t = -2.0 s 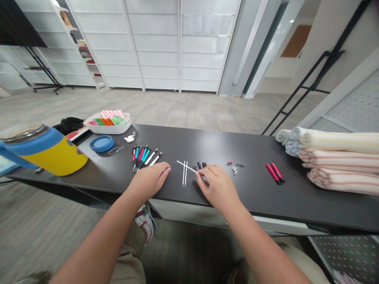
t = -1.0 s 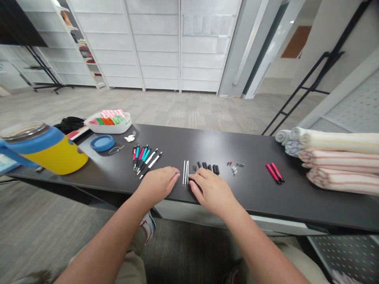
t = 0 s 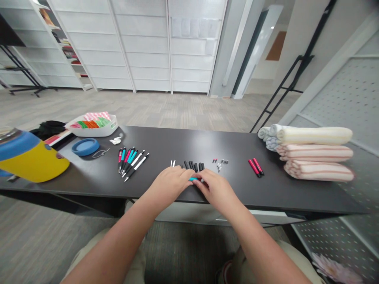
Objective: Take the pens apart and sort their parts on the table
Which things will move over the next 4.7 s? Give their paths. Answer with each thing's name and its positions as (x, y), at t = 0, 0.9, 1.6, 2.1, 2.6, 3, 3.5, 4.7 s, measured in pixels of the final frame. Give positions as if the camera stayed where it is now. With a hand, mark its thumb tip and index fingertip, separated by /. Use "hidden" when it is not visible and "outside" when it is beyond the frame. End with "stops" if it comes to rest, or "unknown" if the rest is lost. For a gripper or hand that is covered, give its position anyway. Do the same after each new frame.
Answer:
teal pen barrel: (192, 179) (192, 174) (188, 168) (189, 166) (188, 169) (190, 170) (189, 174) (196, 171)
left hand: (191, 183)/(191, 177) (194, 170)/(191, 170) (191, 167)/(188, 167) (189, 163)/(186, 158) (189, 165)/(192, 163) (191, 171)/(193, 170) (195, 177)/(197, 175) (192, 165)/(188, 170)
right hand: (195, 181)/(194, 180) (196, 183)/(196, 180) (209, 182)/(210, 183) (207, 182)/(205, 181) (203, 180)/(203, 180) (206, 178)/(205, 176) (206, 179)/(204, 184) (209, 176)/(204, 185)

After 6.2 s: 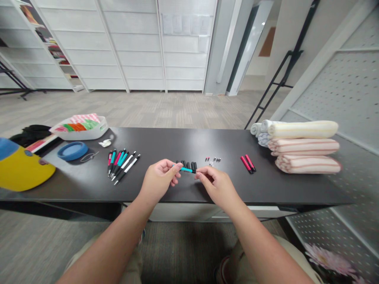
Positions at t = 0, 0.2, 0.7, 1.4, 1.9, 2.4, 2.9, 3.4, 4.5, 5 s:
teal pen barrel: (186, 170) (186, 169) (184, 167) (182, 166) (181, 167) (182, 167) (191, 172) (196, 172) (222, 173) (207, 182)
small metal clicker cap: hidden (198, 171) (203, 166) (208, 151) (206, 156) hidden hidden hidden hidden hidden
left hand: (183, 163)/(179, 170) (182, 163)/(178, 171) (178, 160)/(175, 169) (179, 160)/(175, 168) (179, 161)/(175, 168) (179, 161)/(175, 168) (188, 167)/(186, 170) (192, 180)/(195, 177) (192, 179)/(193, 180) (193, 185)/(193, 185)
right hand: (199, 175)/(196, 176) (198, 176)/(197, 175) (206, 169)/(204, 169) (214, 151)/(209, 153) (212, 156)/(207, 158) (212, 148)/(207, 149) (198, 175)/(198, 171) (205, 169)/(203, 166) (206, 174)/(209, 174) (196, 182)/(196, 182)

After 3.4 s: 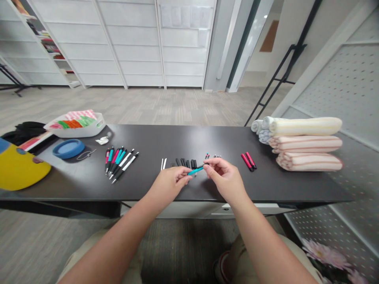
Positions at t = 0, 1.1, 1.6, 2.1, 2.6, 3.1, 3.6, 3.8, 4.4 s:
teal pen barrel: (195, 170) (222, 171) (207, 180) (228, 168) (227, 164) (217, 166) (218, 168) (217, 168) (213, 169)
left hand: (192, 178)/(195, 175) (191, 178)/(193, 178) (193, 183)/(193, 184) (194, 181)/(193, 175) stops
right hand: (205, 167)/(203, 164) (206, 172)/(209, 172) (196, 181)/(195, 181) (222, 168)/(222, 169) (219, 162)/(216, 155) (213, 168)/(211, 152) (213, 168)/(211, 155) (211, 168)/(211, 158) (208, 170)/(205, 158)

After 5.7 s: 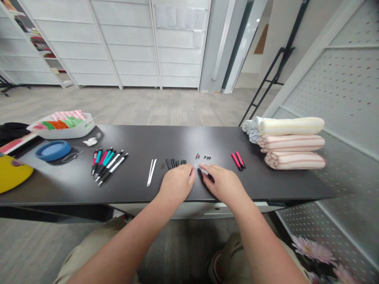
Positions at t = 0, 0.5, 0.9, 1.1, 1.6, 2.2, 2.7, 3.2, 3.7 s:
left hand: (193, 171)/(192, 174) (194, 174)/(193, 176) (196, 177)/(197, 176) stops
right hand: (205, 175)/(200, 167) (203, 177)/(200, 171) (203, 176)/(203, 176) (204, 177)/(204, 177) (204, 177)/(204, 176) (205, 174)/(204, 172) (204, 176)/(202, 172) (203, 176)/(203, 176) (205, 175)/(204, 175)

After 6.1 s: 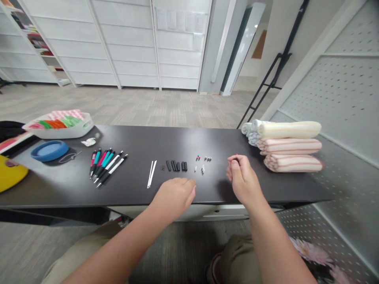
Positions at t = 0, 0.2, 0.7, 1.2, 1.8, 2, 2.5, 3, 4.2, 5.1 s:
teal pen barrel: (237, 161) (249, 166) (250, 162) (245, 162) (242, 164) stops
white pen with black grip: (113, 170) (113, 170) (113, 170) (113, 170) (117, 165) (119, 166) (171, 182) (176, 188) (176, 183) (175, 180)
left hand: (194, 188)/(194, 187) (190, 191)/(192, 188) (190, 192)/(193, 186) (187, 195)/(189, 192) (121, 165)/(116, 168) (120, 167)/(116, 171) (164, 186)/(167, 184) (166, 190)/(172, 187) (169, 187)/(165, 186) (165, 186)/(164, 181)
right hand: (234, 163)/(227, 160) (255, 156)/(250, 153) (253, 165)/(255, 167) (250, 166)/(251, 170) (252, 160)/(251, 162) (243, 161)/(244, 161) (189, 188)/(188, 185) (188, 188)/(192, 198) (196, 178)/(197, 188) (195, 178)/(193, 183)

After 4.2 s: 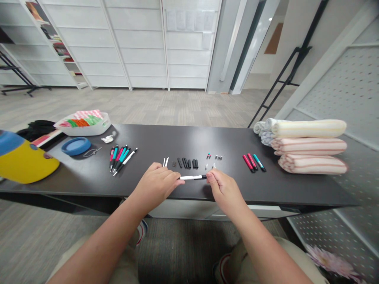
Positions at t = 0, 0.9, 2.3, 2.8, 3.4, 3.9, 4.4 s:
white pen with black grip: (189, 177) (188, 175) (181, 173) (178, 175) (177, 176) (178, 176) (188, 176)
small silver clicker cap: hidden hidden (218, 158) (209, 152) hidden hidden hidden
left hand: (182, 182)/(178, 181) (178, 180)/(177, 176) (174, 173)/(173, 172) (175, 174)/(174, 172) (176, 174)/(174, 173) (179, 174)/(178, 172) (189, 179)/(191, 176)
right hand: (208, 174)/(208, 184) (207, 174)/(205, 179) (221, 157)/(222, 159) (214, 153)/(210, 154) (218, 147)/(211, 147) (186, 187)/(184, 181) (192, 182)/(189, 182)

